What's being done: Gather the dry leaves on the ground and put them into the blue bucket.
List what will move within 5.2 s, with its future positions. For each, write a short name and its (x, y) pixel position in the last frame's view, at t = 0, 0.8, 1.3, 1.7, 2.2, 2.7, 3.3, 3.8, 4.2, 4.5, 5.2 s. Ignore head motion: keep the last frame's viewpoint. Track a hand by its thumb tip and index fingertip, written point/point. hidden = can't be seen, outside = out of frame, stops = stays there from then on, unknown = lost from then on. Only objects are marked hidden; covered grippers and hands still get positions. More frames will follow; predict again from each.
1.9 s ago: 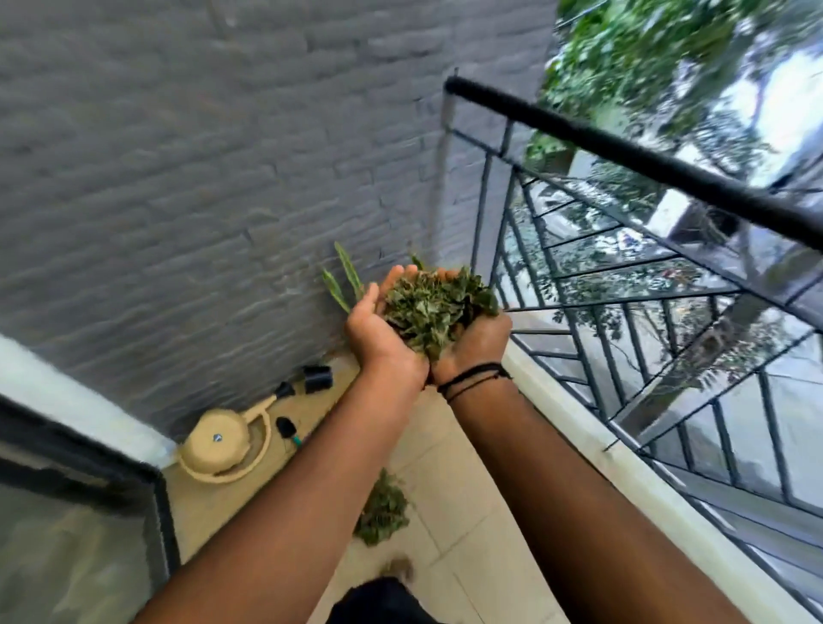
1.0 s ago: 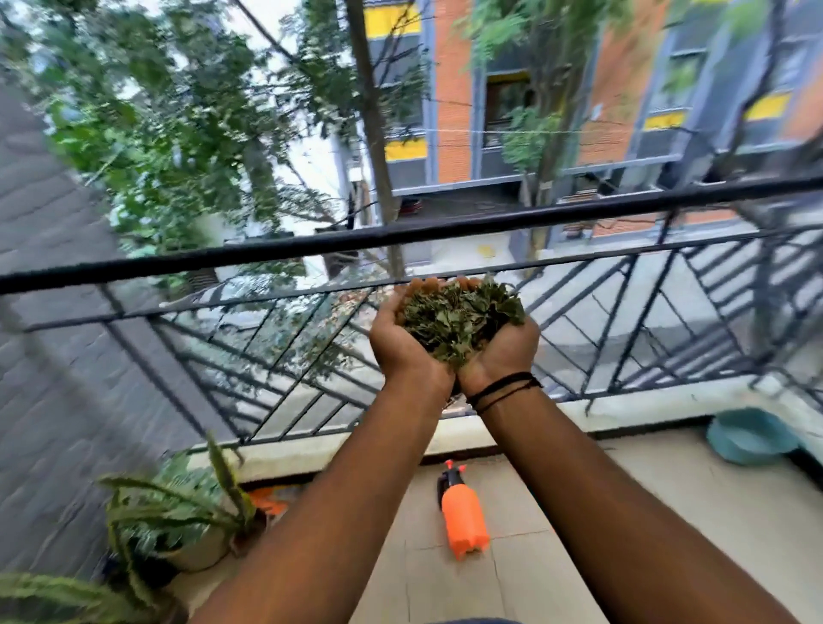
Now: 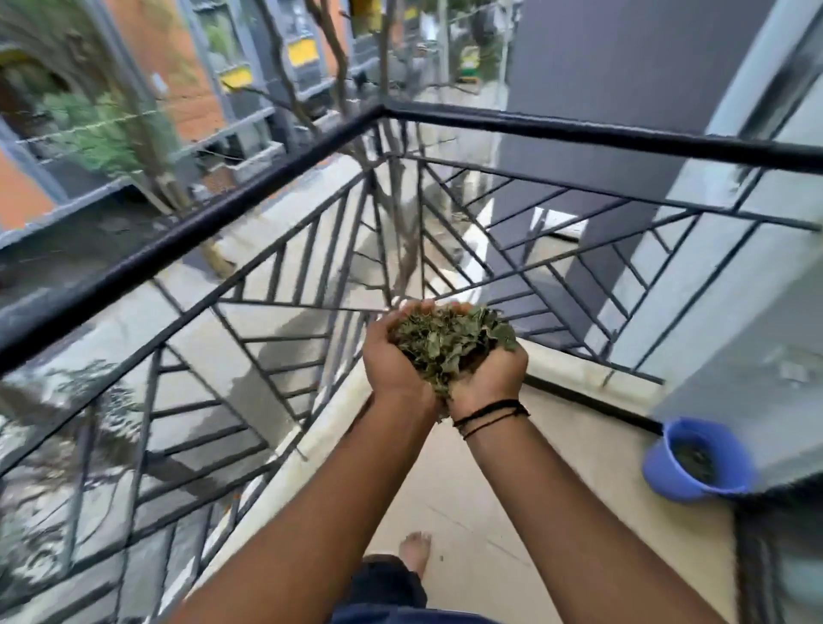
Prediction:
handful of dry leaves: (447, 340) (778, 268) outside outside (780, 423) (705, 454) (700, 460) (700, 460) (700, 460) hidden hidden
left hand: (416, 305)/(429, 301) (810, 182)/outside outside outside unknown
right hand: (481, 311)/(463, 300) outside outside outside unknown

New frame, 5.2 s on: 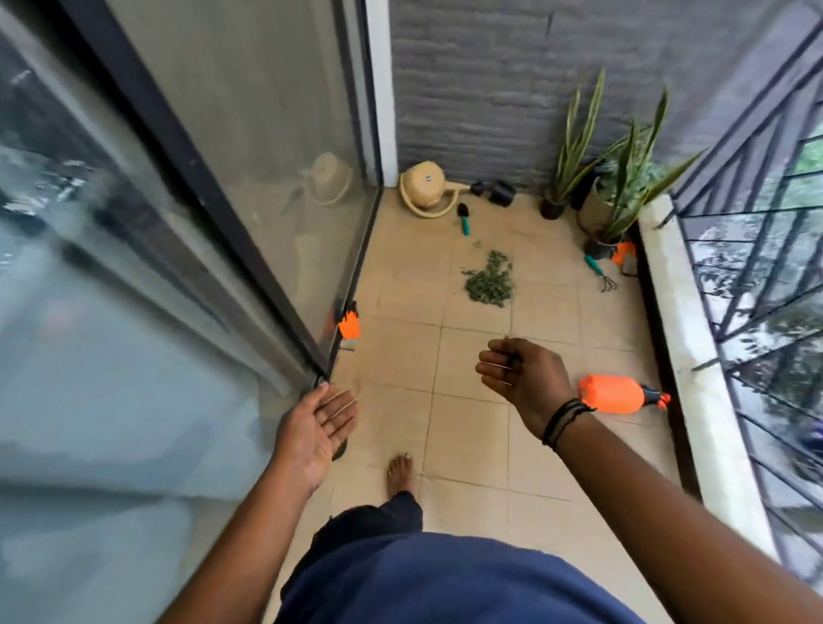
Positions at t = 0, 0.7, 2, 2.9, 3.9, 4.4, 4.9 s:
pile of dry leaves: (489, 280) (489, 280) (492, 282) (500, 249) (502, 258) stops
left hand: (331, 382)/(348, 382) (467, 190)/(471, 191) (478, 293)/(464, 277) (495, 268)/(487, 259) (484, 246)/(479, 250) (460, 241)/(456, 247) (456, 241)/(453, 246)
right hand: (505, 339)/(489, 345) (552, 202)/(540, 204) (502, 293)/(517, 307) (498, 254)/(507, 247) (464, 294)/(460, 285) (464, 283)/(468, 272) (468, 266)/(475, 257)

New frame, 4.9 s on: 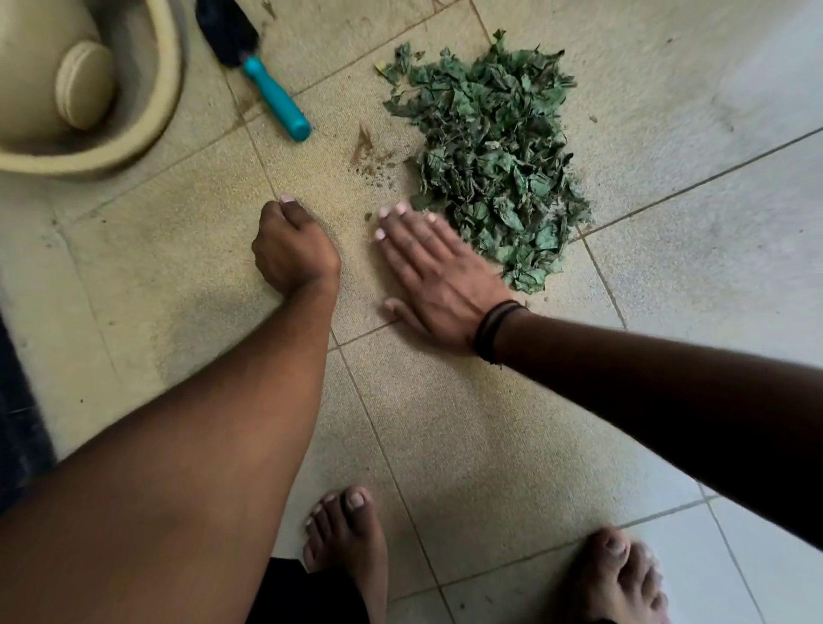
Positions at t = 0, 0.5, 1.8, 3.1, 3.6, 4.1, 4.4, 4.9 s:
pile of dry leaves: (495, 154) (514, 120) (501, 189) (514, 240) (516, 221) stops
handful of dry leaves: hidden hidden hidden (485, 67) (519, 55) (514, 39) (509, 38) (559, 68)
left hand: (274, 198)/(286, 217) (370, 177)/(349, 168) (425, 176)/(381, 138) (497, 105)/(502, 80) outside outside/(516, 1) outside (466, 51)/outside
right hand: (384, 293)/(388, 226) (395, 180)/(402, 111) (368, 112)/(368, 75) (520, 89)/(516, 71) outside outside/(493, 3) outside/(478, 12) outside/(589, 12)

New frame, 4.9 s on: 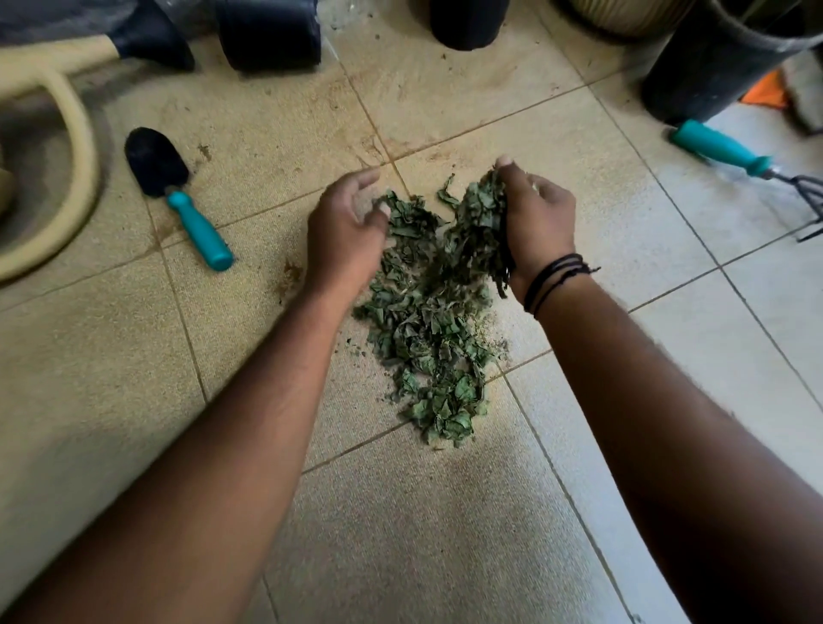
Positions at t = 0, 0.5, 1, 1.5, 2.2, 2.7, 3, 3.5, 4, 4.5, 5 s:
handful of dry leaves: (469, 232) (474, 247) (461, 215) (494, 244) hidden hidden hidden hidden hidden hidden hidden
left hand: (388, 210)/(377, 169) (436, 239)/(433, 256) (428, 169)/(439, 170) (399, 153)/(453, 190) unknown
right hand: (496, 165)/(489, 197) (513, 191)/(511, 231) (473, 181)/(443, 184) (562, 207)/(507, 210) unknown

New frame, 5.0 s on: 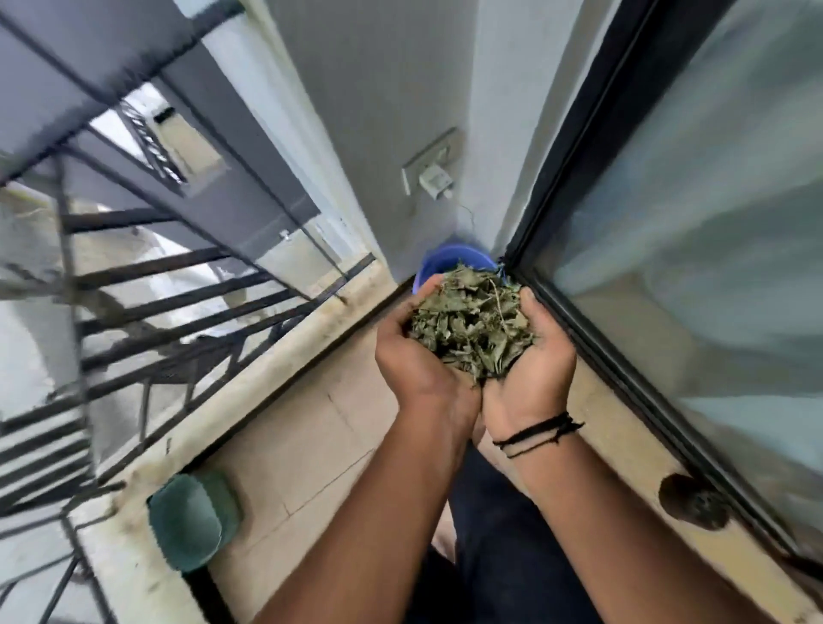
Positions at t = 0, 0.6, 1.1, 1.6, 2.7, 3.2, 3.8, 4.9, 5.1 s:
handful of dry leaves: (471, 322) (462, 271) (459, 282) (459, 282) hidden hidden hidden hidden hidden
left hand: (432, 293)/(454, 270) (444, 256)/(459, 250) unknown
right hand: (509, 290)/(480, 277) (481, 262)/(474, 261) (516, 259)/(509, 270) (706, 308)/(635, 305) unknown

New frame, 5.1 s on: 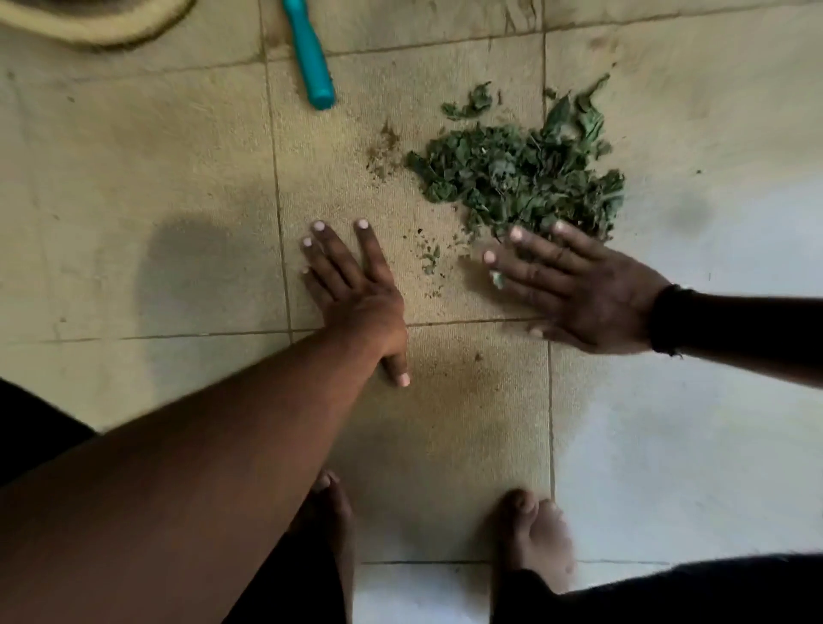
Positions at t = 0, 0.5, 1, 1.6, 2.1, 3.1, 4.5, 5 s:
pile of dry leaves: (521, 174) (521, 183) (525, 177) (530, 171) (567, 160) (491, 198) (540, 204) (531, 199)
left hand: (410, 381)/(343, 230) (414, 386)/(348, 228) (412, 384)/(352, 225) (413, 383)/(352, 224) (415, 387)/(351, 225) (415, 386)/(351, 226) (540, 244)/(485, 154) (519, 234)/(495, 160)
right hand: (526, 322)/(499, 264) (471, 328)/(453, 263) (442, 289)/(426, 249) (425, 283)/(421, 204) (456, 206)/(472, 143) (508, 161)/(528, 113) (633, 191)/(720, 149) (549, 230)/(598, 154)

